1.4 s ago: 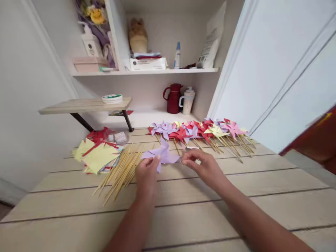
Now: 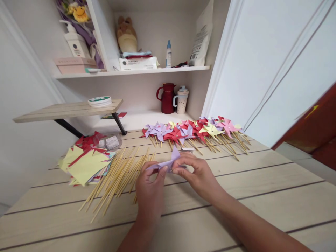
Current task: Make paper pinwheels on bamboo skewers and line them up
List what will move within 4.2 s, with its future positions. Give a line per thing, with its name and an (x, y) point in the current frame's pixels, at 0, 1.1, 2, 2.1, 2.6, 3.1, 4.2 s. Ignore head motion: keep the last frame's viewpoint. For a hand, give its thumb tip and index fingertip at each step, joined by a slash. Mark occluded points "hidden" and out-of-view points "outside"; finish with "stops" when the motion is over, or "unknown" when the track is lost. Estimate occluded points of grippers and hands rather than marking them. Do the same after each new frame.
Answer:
purple paper pinwheel head: (169, 162) (172, 163) (174, 165) (174, 166) (172, 177) (171, 174) (177, 179)
left hand: (165, 166)/(165, 168) (167, 170)/(170, 170) (165, 170)/(169, 168) (165, 171)/(170, 168) (166, 173)/(172, 172) (162, 175)/(169, 171) (169, 175)/(176, 173)
right hand: (172, 167)/(175, 173) (173, 168)/(175, 172) (174, 167)/(179, 150) (175, 167)/(183, 141) (177, 167)/(175, 167) (178, 167)/(178, 167) (179, 166)/(177, 163)

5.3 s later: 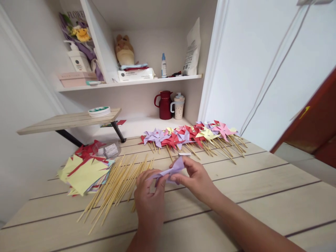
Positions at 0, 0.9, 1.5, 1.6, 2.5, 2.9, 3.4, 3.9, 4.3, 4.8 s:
purple paper pinwheel head: (171, 172) (170, 180) (180, 165) (180, 164) (175, 170) stops
left hand: (165, 174)/(165, 174) (164, 179)/(172, 178) (111, 175)/(130, 177) (103, 181)/(123, 183) (117, 189)/(117, 187) (118, 195)/(118, 192) (106, 184)/(110, 185) (113, 181)/(113, 184) (115, 182)/(114, 185) (108, 185)/(114, 183)
right hand: (170, 175)/(173, 171) (175, 173)/(174, 175) (183, 163)/(184, 163) (183, 163)/(185, 162) (176, 169)/(178, 167) stops

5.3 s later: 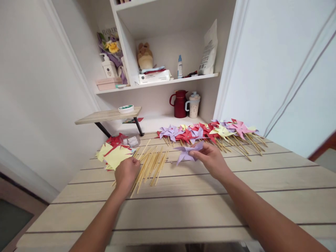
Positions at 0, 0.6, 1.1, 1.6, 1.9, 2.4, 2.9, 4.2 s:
purple paper pinwheel head: (187, 153) (201, 139) (200, 136) (202, 135) (201, 136) (205, 138) (200, 168) (188, 168)
bamboo skewer: (142, 153) (162, 178) (184, 165) (192, 166) (191, 168) (186, 162) (179, 155) (184, 158)
left hand: (137, 162)/(136, 169) (157, 189)/(149, 200) (181, 177)/(178, 188) (194, 179)/(190, 192) (196, 171)/(191, 178) (181, 157)/(184, 159) (183, 157)/(183, 167) (181, 163)/(180, 174)
right hand: (189, 152)/(192, 154) (202, 141)/(203, 137) (201, 140)/(201, 140) (202, 138)/(203, 139) (202, 139)/(203, 139) (205, 141)/(206, 138) (200, 161)/(200, 161) (194, 160)/(192, 162)

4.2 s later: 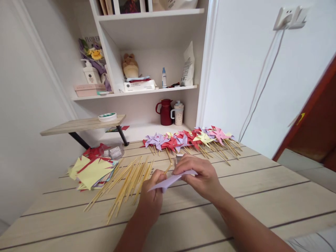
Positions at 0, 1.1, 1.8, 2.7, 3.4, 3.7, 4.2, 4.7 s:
left hand: (164, 176)/(163, 189) (164, 183)/(167, 190) (164, 182)/(166, 193) (165, 176)/(167, 186) stops

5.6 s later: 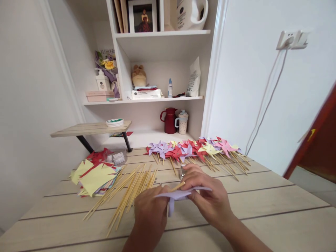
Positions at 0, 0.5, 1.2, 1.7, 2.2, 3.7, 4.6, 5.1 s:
purple paper pinwheel head: (176, 195) (177, 200) (176, 202) (174, 193) (174, 191) (166, 170) (145, 167) (151, 160)
bamboo skewer: (175, 188) (177, 190) (174, 194) (177, 185) (175, 185) hidden (154, 194) (160, 186)
left hand: (165, 194)/(170, 200) (164, 196)/(169, 195) (167, 197)/(168, 195) (166, 193)/(171, 191) (166, 189)/(167, 189) (167, 178)/(171, 182) (153, 173)/(153, 172) (159, 175)/(159, 170)
right hand: (184, 186)/(182, 192) (185, 192)/(182, 196) (187, 193)/(180, 189) (184, 185)/(181, 184) (181, 185)/(180, 182) (190, 161)/(185, 154) (153, 211)/(156, 211) (157, 196)/(162, 203)

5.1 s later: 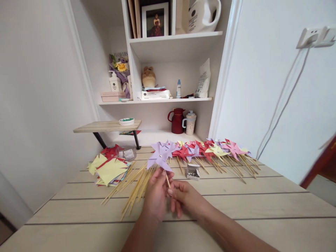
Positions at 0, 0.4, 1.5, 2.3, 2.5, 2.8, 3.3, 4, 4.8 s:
purple paper pinwheel head: (161, 157) (161, 156) (152, 162) (182, 136) (191, 133) (192, 134) (220, 136) (194, 129) (167, 146)
bamboo skewer: (168, 181) (168, 179) (164, 183) (187, 160) (192, 156) (194, 155) (226, 152) (197, 145) (168, 159)
left hand: (168, 170)/(167, 166) (164, 168)/(164, 167) (161, 167)/(161, 167) (149, 170)/(152, 170) (151, 168)/(155, 169) (166, 172)/(168, 173) (183, 194)/(184, 203) (185, 197)/(188, 201) (185, 199)/(188, 201)
right hand: (166, 188)/(170, 196) (167, 187)/(172, 195) (165, 190)/(167, 202) (187, 165)/(183, 173) (192, 160)/(188, 168) (193, 157)/(191, 165) (224, 157)/(224, 162) (197, 150)/(196, 156) (164, 159)/(165, 159)

